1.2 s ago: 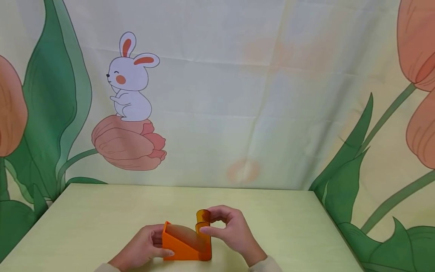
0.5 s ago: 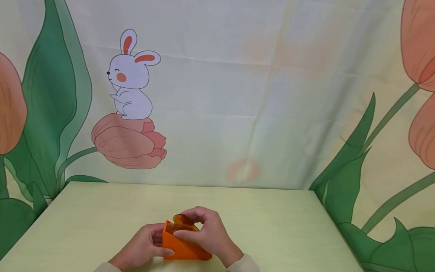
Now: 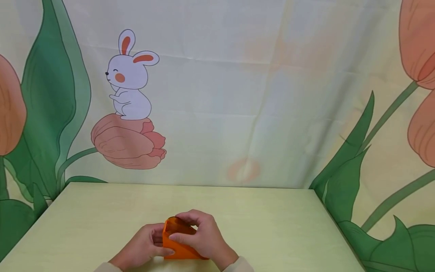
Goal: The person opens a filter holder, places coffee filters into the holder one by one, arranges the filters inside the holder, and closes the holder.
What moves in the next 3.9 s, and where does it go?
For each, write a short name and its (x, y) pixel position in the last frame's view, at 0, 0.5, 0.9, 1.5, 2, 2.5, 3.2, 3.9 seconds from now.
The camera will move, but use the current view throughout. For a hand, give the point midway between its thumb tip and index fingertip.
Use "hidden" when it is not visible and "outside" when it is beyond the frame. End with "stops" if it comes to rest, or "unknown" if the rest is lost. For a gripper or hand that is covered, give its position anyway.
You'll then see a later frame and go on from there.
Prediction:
left hand: (178, 226) (178, 227) (178, 228) (179, 227) (183, 223) (183, 224) (155, 193) unknown
right hand: (172, 216) (171, 217) (172, 217) (172, 216) (177, 213) (181, 211) (231, 184) unknown

